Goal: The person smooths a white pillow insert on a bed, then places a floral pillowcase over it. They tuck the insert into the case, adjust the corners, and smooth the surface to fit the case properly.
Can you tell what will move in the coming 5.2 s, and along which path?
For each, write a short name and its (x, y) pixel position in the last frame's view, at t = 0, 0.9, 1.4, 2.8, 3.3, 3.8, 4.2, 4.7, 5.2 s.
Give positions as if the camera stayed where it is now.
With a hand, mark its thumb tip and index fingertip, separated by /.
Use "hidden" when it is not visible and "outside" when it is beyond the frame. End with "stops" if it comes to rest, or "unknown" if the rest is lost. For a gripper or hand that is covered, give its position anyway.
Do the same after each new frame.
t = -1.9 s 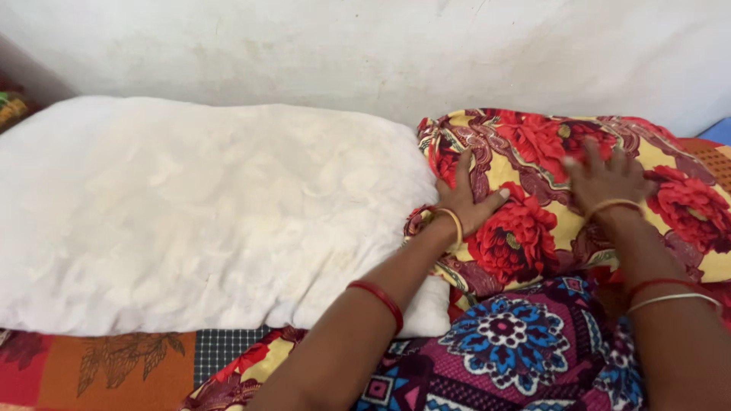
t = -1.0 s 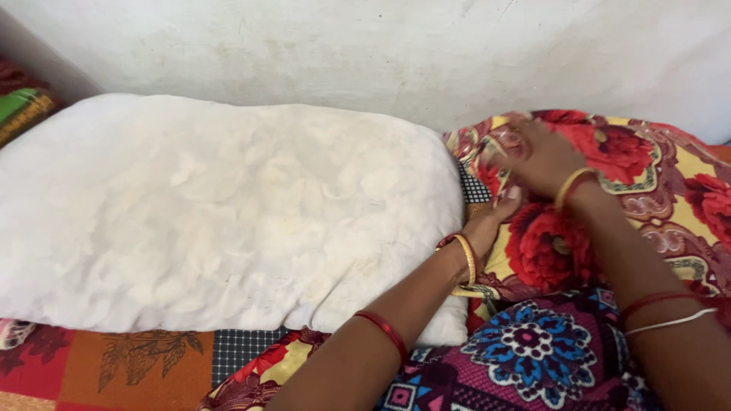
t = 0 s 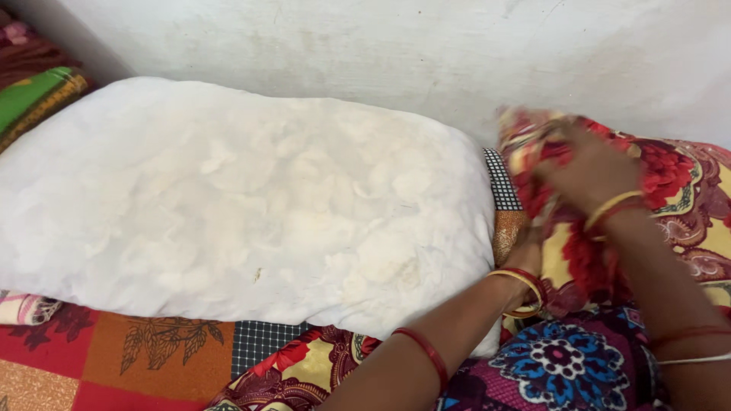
red and yellow floral pillow: (640, 211) (631, 228) (614, 213) stops
purple patterned pillowcase: (565, 368) (565, 368) (565, 368) (565, 368) (565, 368) (565, 368) outside outside outside
left hand: (536, 213)/(544, 217) (534, 238)/(554, 249) (574, 267)/(562, 208) (377, 225)/(372, 181) (421, 329)/(401, 272) outside/(401, 365) outside outside unknown
right hand: (527, 172)/(544, 128) (512, 176)/(519, 135) (565, 177)/(575, 153) (421, 202)/(442, 166) (419, 279)/(425, 233) outside/(423, 389) outside outside unknown

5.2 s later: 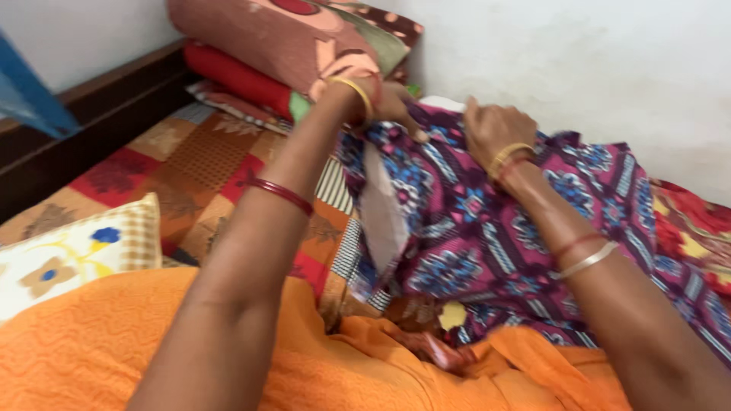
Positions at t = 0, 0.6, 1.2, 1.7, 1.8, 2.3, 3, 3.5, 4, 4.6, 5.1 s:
purple patterned pillowcase: (514, 234) (363, 205) (347, 206) (348, 213) (348, 213) (350, 213) (358, 213) (356, 209) (362, 212) (356, 209) (357, 205)
thin white pillow insert: (383, 211) (235, 235) hidden hidden hidden (263, 138) (298, 140) (298, 147) (314, 150) (298, 151) (296, 132)
left hand: (419, 145)/(408, 111) (239, 161)/(232, 136) (239, 190)/(216, 183) (260, 185)/(240, 170) (261, 182)/(235, 168) (283, 158)/(257, 148) (305, 143)/(301, 134) (303, 157)/(295, 141) (314, 161)/(300, 149) (306, 162)/(283, 147) (300, 149)/(287, 133)
right hand: (470, 105)/(482, 139) (257, 131)/(269, 134) (367, 181)/(378, 165) (378, 180)/(386, 166) (386, 179)/(393, 165) (331, 170)/(334, 157) (313, 133)/(314, 137) (300, 144)/(309, 130) (337, 151)/(343, 140) (298, 151)/(309, 143) (331, 131)/(331, 126)

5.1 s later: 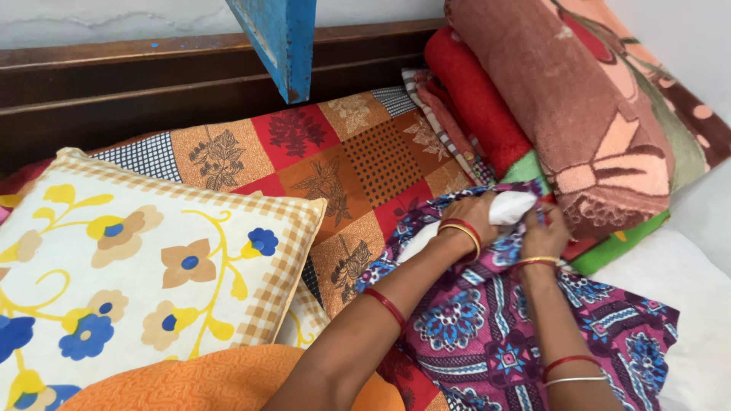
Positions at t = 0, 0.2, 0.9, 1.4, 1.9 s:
purple patterned pillowcase: (514, 320) (529, 315) (546, 336) (588, 348) (599, 354)
thin white pillow insert: (509, 208) (578, 204) (586, 234) (688, 228) (703, 221)
left hand: (503, 230)/(496, 200) (577, 215)/(577, 175) (619, 234)/(594, 183) (601, 279)/(599, 223) (624, 288)/(628, 239)
right hand: (534, 214)/(537, 208) (609, 208)/(602, 197) (663, 194)/(634, 188) outside (683, 201)/(677, 193)

